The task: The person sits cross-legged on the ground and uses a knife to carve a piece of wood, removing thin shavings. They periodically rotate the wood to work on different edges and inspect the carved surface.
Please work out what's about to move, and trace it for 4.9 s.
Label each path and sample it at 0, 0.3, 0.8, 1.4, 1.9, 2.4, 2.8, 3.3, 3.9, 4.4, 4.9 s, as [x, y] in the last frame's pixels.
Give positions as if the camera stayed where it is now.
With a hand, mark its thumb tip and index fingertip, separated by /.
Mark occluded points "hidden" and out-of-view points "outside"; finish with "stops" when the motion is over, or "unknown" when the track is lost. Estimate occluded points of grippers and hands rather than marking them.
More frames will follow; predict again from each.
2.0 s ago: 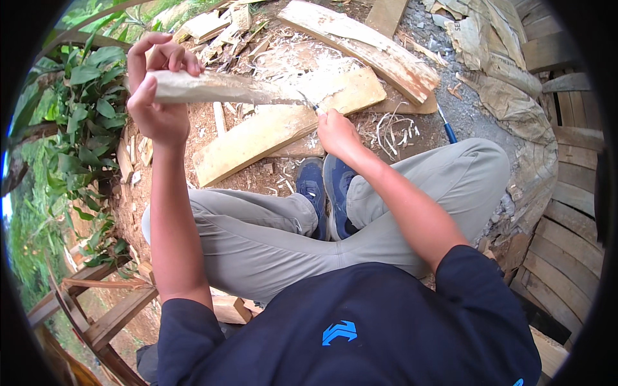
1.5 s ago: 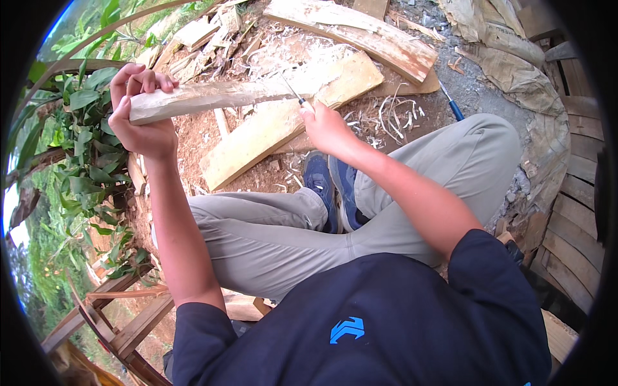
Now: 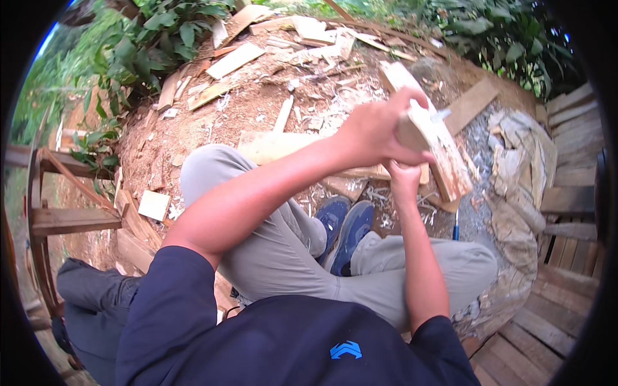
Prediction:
tapered flat piece of wood: [413, 130] [422, 137] [380, 129] [329, 93] [308, 106] [318, 92] [315, 94] [317, 92] [323, 94] [322, 95] [360, 86]
curved knife with wooden handle: [436, 118] [458, 121] [441, 117] [388, 93] [385, 91] [381, 87] [395, 77] [369, 134] [412, 78] [454, 97] [455, 83]
left hand: [424, 153]/[421, 105] [431, 158]/[428, 117] [407, 122]/[405, 97] [312, 73]/[301, 42] [266, 84]/[259, 68] [296, 66]/[276, 46] [290, 64]/[269, 50] [294, 63]/[272, 47] [296, 68]/[276, 50] [299, 67]/[279, 46] [332, 93]/[326, 75]
right hand: [382, 153]/[397, 144] [397, 152]/[413, 145] [432, 125]/[433, 137] [401, 102]/[410, 107] [390, 105]/[398, 105] [386, 116]/[388, 121] [394, 110]/[393, 113] [377, 137]/[383, 141] [396, 110]/[402, 113] [424, 116]/[423, 116] [463, 113]/[447, 116]

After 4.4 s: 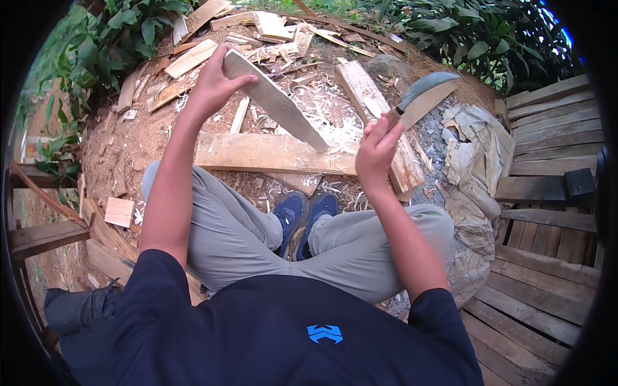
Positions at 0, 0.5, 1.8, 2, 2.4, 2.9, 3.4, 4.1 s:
tapered flat piece of wood: [278, 102] [314, 94] [280, 87] [277, 93] [274, 95] stops
curved knife with wooden handle: [406, 102] [408, 89] [377, 111] [360, 118] [397, 106] [393, 107] [367, 120] [356, 101]
left hand: [257, 76]/[238, 54] [287, 102]/[282, 85] [263, 59]/[253, 51] [255, 56]/[246, 47] [250, 53]/[240, 44] [247, 55]/[237, 45] [247, 55]/[236, 45] [252, 58]/[241, 47]
right hand: [375, 121]/[374, 120] [414, 117]/[398, 119] [379, 128]/[375, 137] [365, 132]/[363, 145] [389, 115]/[385, 116] [365, 127]/[364, 127] [347, 140]/[345, 142] [349, 130]/[353, 129]

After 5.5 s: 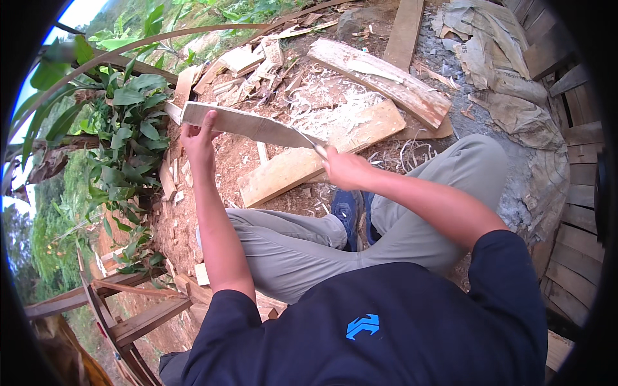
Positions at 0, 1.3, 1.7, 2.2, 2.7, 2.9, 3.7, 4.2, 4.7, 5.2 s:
tapered flat piece of wood: [251, 126] [258, 130] [268, 140] [270, 159] [267, 135] [267, 134] [277, 110] [266, 115] [263, 122] [232, 119]
curved knife with wooden handle: [312, 144] [332, 127] [349, 133] [370, 105] outside [391, 18] [355, 111] [365, 78] [345, 65] [312, 82]
left hand: [210, 110]/[204, 110] [213, 113]/[212, 111] [230, 131]/[227, 126] [235, 161]/[235, 127] [236, 119]/[228, 96] [230, 117]/[216, 98] [249, 83]/[232, 58] [244, 86]/[222, 63] [239, 97]/[223, 73] [209, 115]/[198, 107]
right hand: [324, 153]/[334, 149] [345, 133]/[354, 132] [370, 145]/[366, 140] [380, 115]/[388, 108] [415, 7]/[416, 4] [353, 50]/[355, 46] [380, 106]/[376, 103] [379, 79]/[387, 74] [349, 61]/[367, 57] [329, 82]/[339, 81]

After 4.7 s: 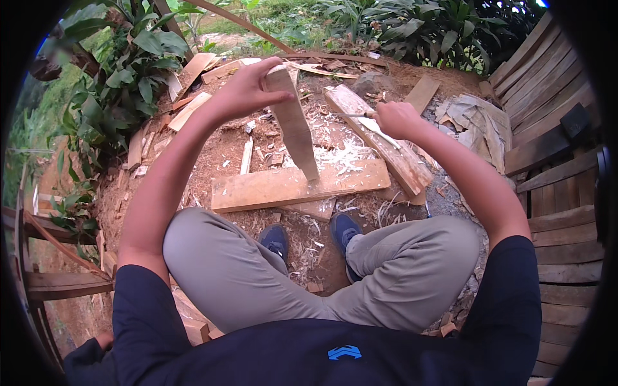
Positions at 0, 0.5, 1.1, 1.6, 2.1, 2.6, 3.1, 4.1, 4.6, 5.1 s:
tapered flat piece of wood: [295, 127] [263, 111] [274, 123] [278, 122] [278, 125] [277, 130] [271, 131] stops
curved knife with wooden handle: [369, 115] [332, 117] [322, 123] [316, 139] [340, 104] [320, 135] [310, 143] [338, 113] [311, 150] [351, 108]
left hand: [290, 94]/[284, 65] [246, 95]/[239, 82] [258, 116]/[253, 109] [257, 110]/[252, 108] [255, 116]/[251, 112] [253, 125]/[248, 116] [252, 125]/[244, 119] [246, 123]/[237, 116] [251, 126]/[244, 116] [245, 124]/[237, 116]
right hand: [375, 113]/[388, 116] [348, 123]/[353, 126] [333, 133]/[334, 139] [329, 146]/[329, 148] [337, 129]/[337, 126] [329, 147]/[331, 146] [324, 151]/[326, 152] [331, 137]/[333, 139] [320, 156]/[324, 159] [338, 132]/[341, 133]

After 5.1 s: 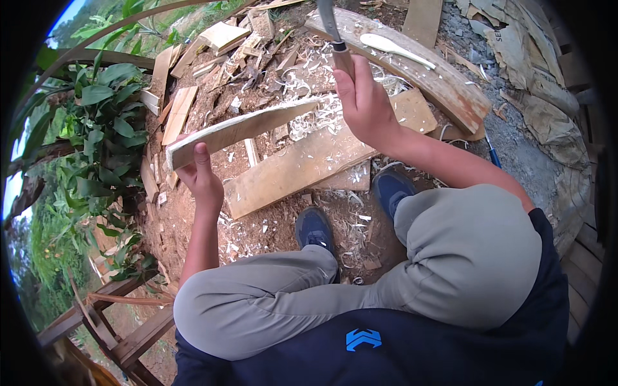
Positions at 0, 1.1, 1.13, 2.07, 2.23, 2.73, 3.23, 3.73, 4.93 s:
curved knife with wooden handle: [336, 39] [303, 61] [315, 47] [305, 117] [294, 93] [291, 95] [301, 115] [296, 88] [307, 103]
left hand: [198, 144]/[189, 134] [189, 144]/[183, 136] [189, 144]/[182, 136] [189, 142]/[181, 136] [188, 143]/[182, 137] [188, 143]/[182, 137] [190, 142]/[186, 136] [183, 143]/[179, 138] [152, 115]/[172, 122]
right hand: [332, 84]/[339, 80] [326, 100]/[336, 92] [329, 90]/[338, 83] [323, 135]/[333, 126] [318, 122]/[329, 113] [318, 132]/[330, 125] [322, 129]/[333, 123] [318, 123]/[329, 115] [320, 104]/[328, 115]

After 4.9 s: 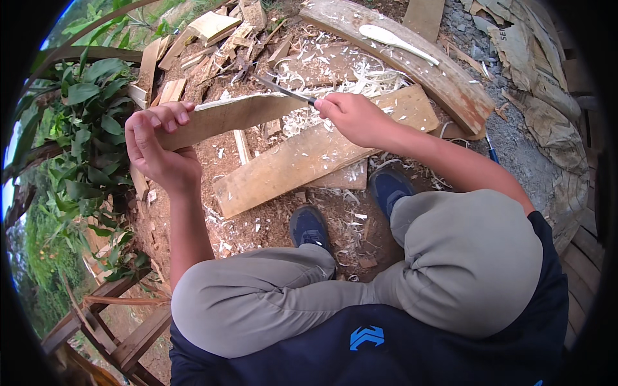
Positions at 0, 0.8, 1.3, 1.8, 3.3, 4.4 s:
tapered flat piece of wood: [232, 115] [217, 121] [209, 130] [209, 123] [209, 123] [218, 122]
curved knife with wooden handle: [304, 98] [294, 96] [298, 44] [309, 74] [314, 103] [295, 40]
left hand: [132, 119]/[155, 125] [138, 115]/[159, 128] [151, 111]/[173, 125] [144, 102]/[169, 115] [136, 115]/[158, 123] [142, 111]/[163, 117]
right hand: [319, 100]/[327, 111] [310, 98]/[321, 103] [313, 72]/[319, 77] [317, 98]/[324, 102] [329, 108]/[338, 110] [316, 67]/[318, 62]

